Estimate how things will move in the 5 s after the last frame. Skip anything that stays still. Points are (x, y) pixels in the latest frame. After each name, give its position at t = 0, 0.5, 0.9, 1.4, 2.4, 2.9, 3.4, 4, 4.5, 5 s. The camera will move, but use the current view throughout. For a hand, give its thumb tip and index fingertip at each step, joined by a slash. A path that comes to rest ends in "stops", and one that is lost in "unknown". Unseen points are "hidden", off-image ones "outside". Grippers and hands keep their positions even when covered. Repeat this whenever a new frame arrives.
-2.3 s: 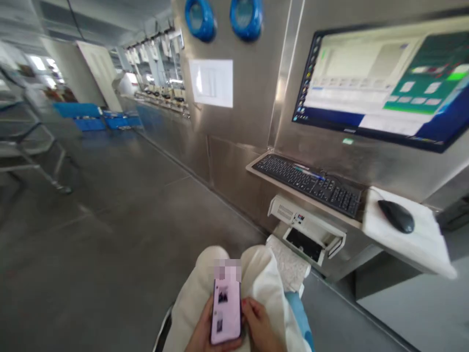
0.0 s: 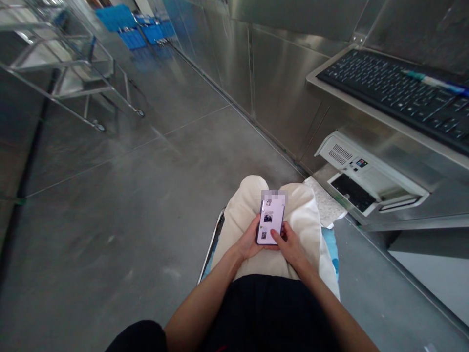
right hand: (272, 232)/(274, 228) (279, 229)/(274, 227) stops

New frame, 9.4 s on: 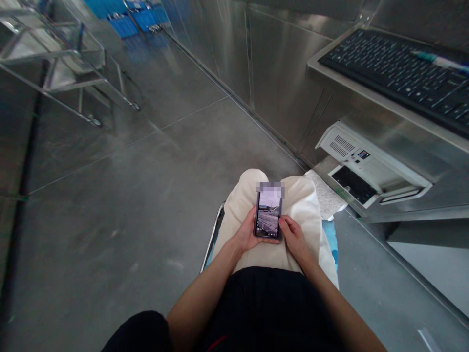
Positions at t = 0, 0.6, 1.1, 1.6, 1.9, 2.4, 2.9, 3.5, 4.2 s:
left hand: (257, 207)/(276, 213) (258, 208)/(277, 213) (258, 208)/(276, 213) (258, 207)/(279, 215) (258, 208)/(277, 214) (261, 209)/(278, 215) (263, 210)/(279, 215) (266, 213)/(282, 217) (267, 214)/(282, 217)
right hand: (280, 221)/(275, 222) (280, 221)/(275, 221) (280, 220)/(274, 220) (274, 226)/(273, 220) (277, 223)/(274, 221) (279, 220)/(278, 215) (280, 212)/(288, 199) (279, 199)/(291, 192) (279, 199)/(291, 192)

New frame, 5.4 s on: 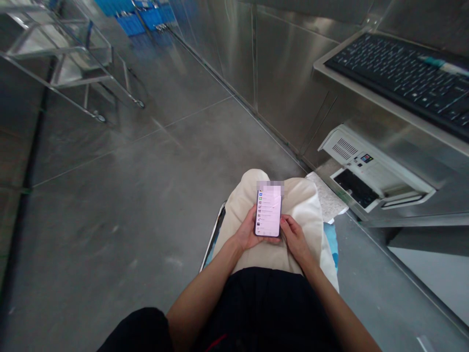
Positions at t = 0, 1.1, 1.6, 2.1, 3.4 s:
right hand: (281, 220)/(276, 219) (281, 220)/(276, 219) (274, 227)/(275, 218) (266, 237)/(277, 212) (268, 236)/(277, 213)

